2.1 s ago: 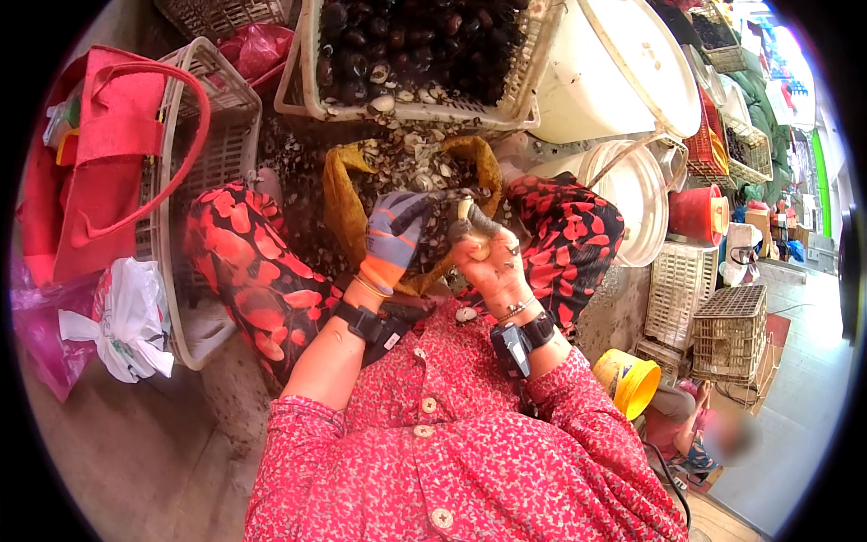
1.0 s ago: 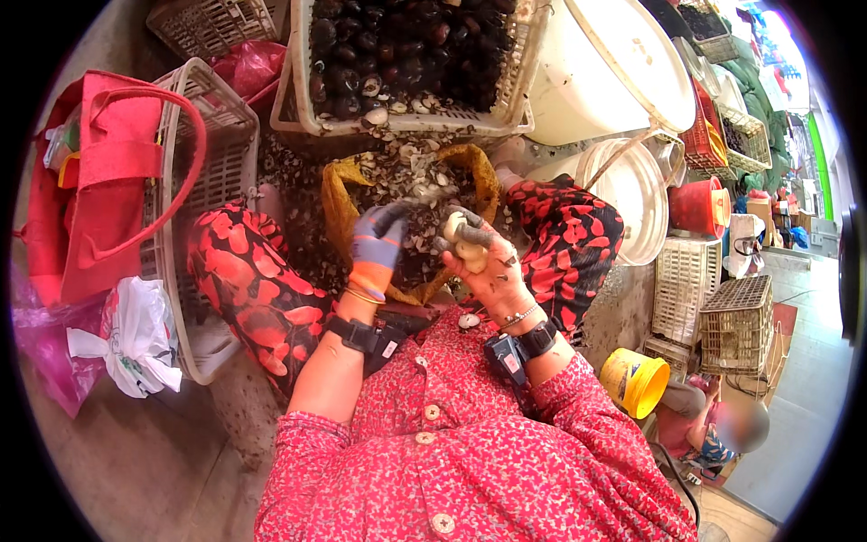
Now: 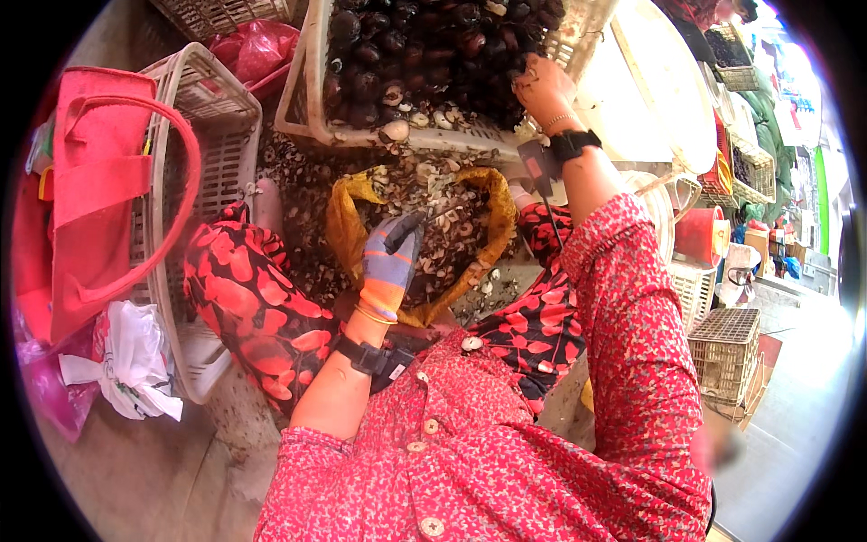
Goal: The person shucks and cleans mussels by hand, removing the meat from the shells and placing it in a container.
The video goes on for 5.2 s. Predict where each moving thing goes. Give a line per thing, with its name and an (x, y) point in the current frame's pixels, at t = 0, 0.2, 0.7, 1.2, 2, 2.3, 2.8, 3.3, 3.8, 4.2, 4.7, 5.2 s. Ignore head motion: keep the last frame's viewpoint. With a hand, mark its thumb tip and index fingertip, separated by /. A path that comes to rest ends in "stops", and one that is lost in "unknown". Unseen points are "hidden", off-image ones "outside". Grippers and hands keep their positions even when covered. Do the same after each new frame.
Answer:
small peeling knife: (431, 217) (428, 197) (448, 219) (439, 225) (452, 228) (462, 247) (459, 224) (466, 254) (461, 230) (453, 233) (456, 236) (475, 263)
water chestnut: hidden (508, 112) (450, 252) (490, 255) (481, 259) (477, 258) (457, 267) (491, 264) (504, 237) (497, 238) (481, 277) (493, 269)
left hand: (414, 233)/(418, 217) (410, 220)/(414, 210) (441, 253)/(450, 232) (433, 251)/(444, 233) (424, 246)/(437, 229) (437, 257)/(457, 243) (450, 258)/(457, 244) (447, 266)/(457, 251) (427, 249)/(437, 233) (421, 251)/(432, 233) (430, 249)/(437, 234) (441, 263)/(465, 249)
right hand: (520, 75)/(525, 71) (503, 124)/(505, 108) (439, 266)/(449, 233) (478, 274)/(479, 247) (465, 286)/(471, 249) (461, 279)/(470, 245) (451, 281)/(463, 247) (479, 277)/(480, 248) (490, 246)/(508, 208) (487, 246)/(507, 214) (491, 285)/(481, 276) (481, 286)/(479, 250)

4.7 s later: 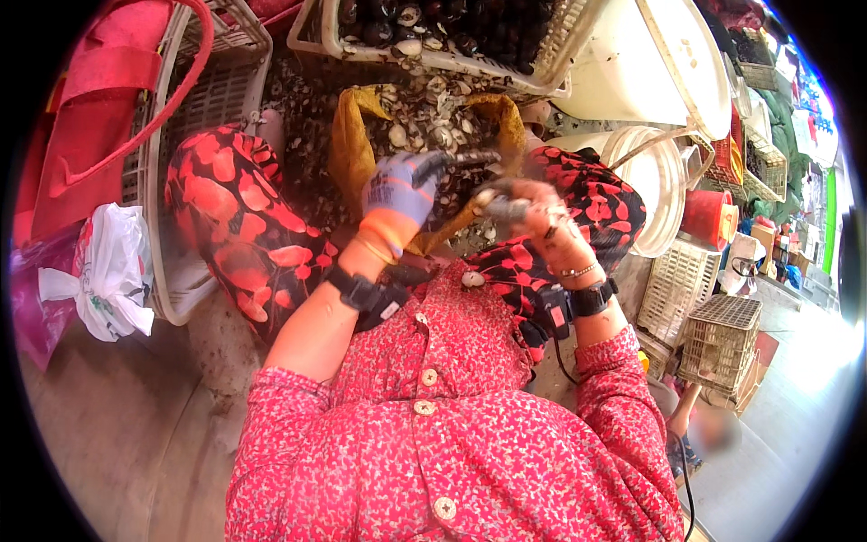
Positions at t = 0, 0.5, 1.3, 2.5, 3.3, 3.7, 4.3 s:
small peeling knife: (461, 160) (480, 182) (472, 170) (464, 155) (481, 169) (459, 150) (468, 154)
water chestnut: (486, 198) (500, 184) (493, 174) (483, 178) (495, 173) stops
left hand: (433, 172)/(441, 157) (443, 180)/(470, 165) (437, 175)/(461, 160) (443, 179)/(457, 162) (456, 177)/(474, 160) (435, 168)/(447, 149) (446, 172)/(456, 153)
right hand: (496, 205)/(486, 199) (486, 199)/(485, 165) (482, 196)/(483, 166) (503, 183)/(490, 175) (514, 177)/(506, 166) (507, 176)/(499, 151) (513, 170)/(498, 156)

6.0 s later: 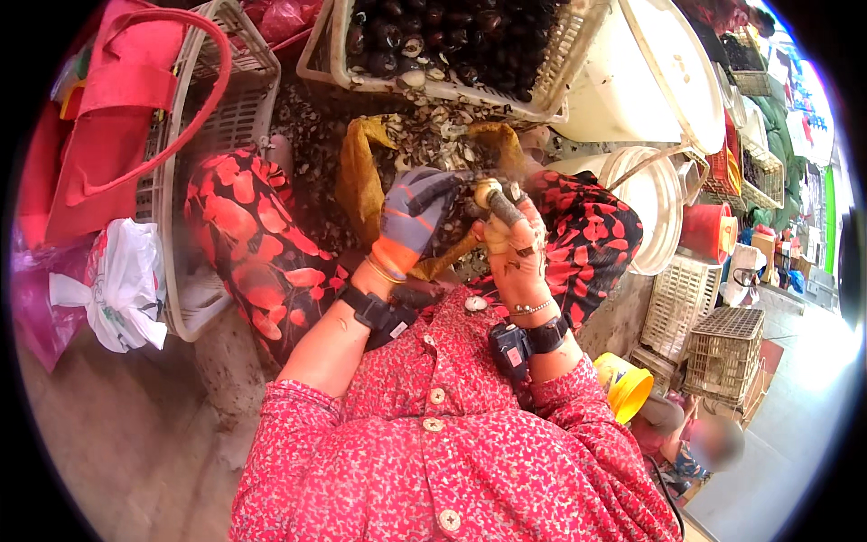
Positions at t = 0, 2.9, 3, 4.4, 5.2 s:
small peeling knife: (467, 175) (439, 161) (442, 158) (463, 176) (484, 182)
left hand: (444, 194)/(454, 177) (417, 185)/(421, 170) (417, 182)/(420, 168) (443, 200)/(454, 182) (472, 207)/(476, 186)
right hand: (520, 212)/(504, 184) (465, 84)/(475, 78) (466, 84)/(474, 77) (479, 221)/(486, 191) (468, 227)/(482, 199)

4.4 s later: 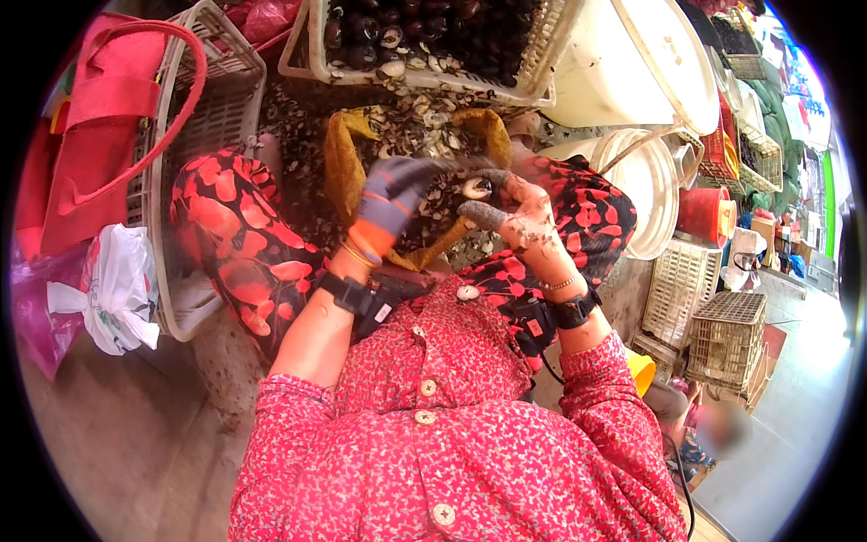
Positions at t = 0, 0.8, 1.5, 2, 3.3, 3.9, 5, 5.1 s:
small peeling knife: (447, 164) (468, 170) (435, 147) (451, 165) (450, 165) (467, 184) (432, 158) (463, 178)
water chestnut: (477, 188) (473, 176) (497, 172) (453, 218) (480, 181) stops
left hand: (427, 189)/(437, 171) (456, 195)/(460, 174) (415, 175)/(420, 157) (420, 187)/(432, 170) (424, 185)/(436, 166) (434, 184)/(443, 169) (426, 184)/(432, 165) (431, 183)/(440, 167)
right hand: (463, 209)/(470, 178) (454, 216)/(468, 187) (479, 188)/(489, 165) (451, 220)/(455, 204) (496, 183)/(486, 171) (489, 181)/(484, 164) (498, 186)/(480, 170) (498, 191)/(482, 172)

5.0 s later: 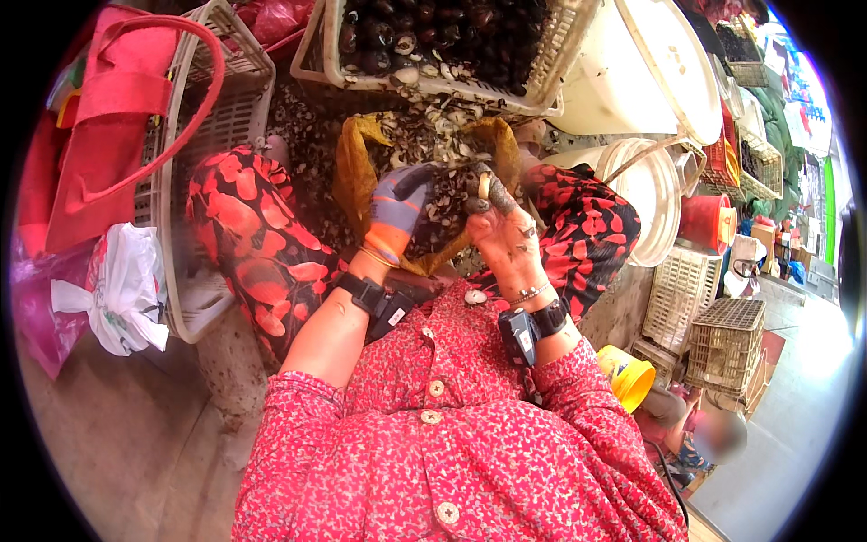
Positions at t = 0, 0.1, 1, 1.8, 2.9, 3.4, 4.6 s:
small peeling knife: (447, 165) (477, 186) (451, 169) (447, 171) (454, 154) (439, 154) (430, 149)
water chestnut: hidden hidden hidden hidden (460, 193) (486, 188) (490, 200)
left hand: (440, 190)/(447, 171) (445, 190)/(455, 174) (438, 190)/(449, 173) (426, 184)/(432, 172) (443, 179)/(453, 170) (434, 178)/(440, 166) (410, 169)/(415, 152)
right hand: (511, 194)/(493, 179) (511, 200)/(495, 181) (498, 197)/(493, 177) (519, 178)/(496, 163) (457, 204)/(458, 174) (469, 208)/(474, 180) (478, 218)/(484, 188)

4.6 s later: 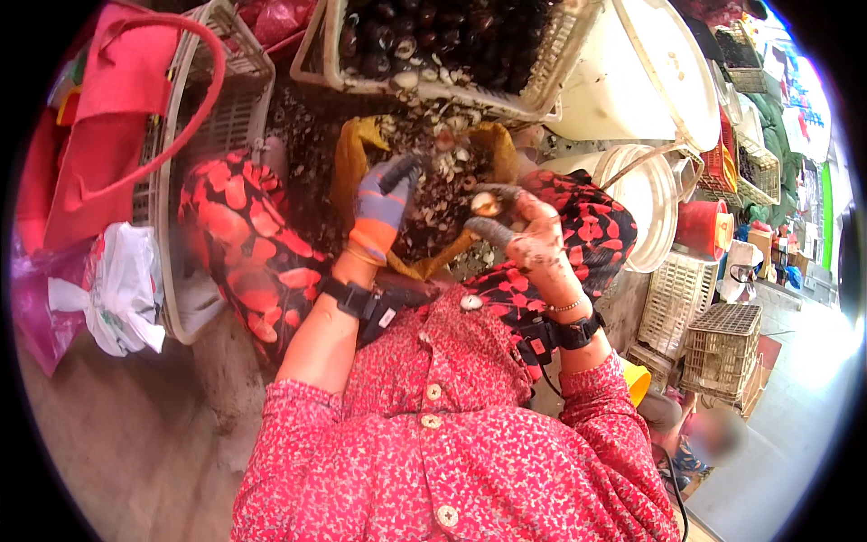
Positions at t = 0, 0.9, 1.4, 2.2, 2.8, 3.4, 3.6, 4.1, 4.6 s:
small peeling knife: (425, 153) (439, 156) (447, 156) (468, 183) (436, 161) (479, 187) (467, 168) (474, 198) (459, 176)
water chestnut: hidden (500, 85) (458, 196) (489, 197) (486, 203) (484, 197) (467, 208) (491, 202) (502, 182)
left hand: (406, 173)/(410, 155) (421, 173)/(424, 161) (438, 186)/(443, 171) (441, 202)/(453, 184) (431, 189)/(447, 174) (461, 206)/(462, 183) (454, 204)/(459, 185) (444, 204)/(458, 187) (427, 196)/(440, 178)
right hand: (473, 222)/(479, 193) (493, 94)/(504, 88) (468, 190)/(461, 171) (477, 211)/(485, 187) (475, 220)/(486, 193) (461, 217)/(471, 197) (454, 223)/(467, 193) (481, 216)/(487, 186) (498, 184)/(507, 164)

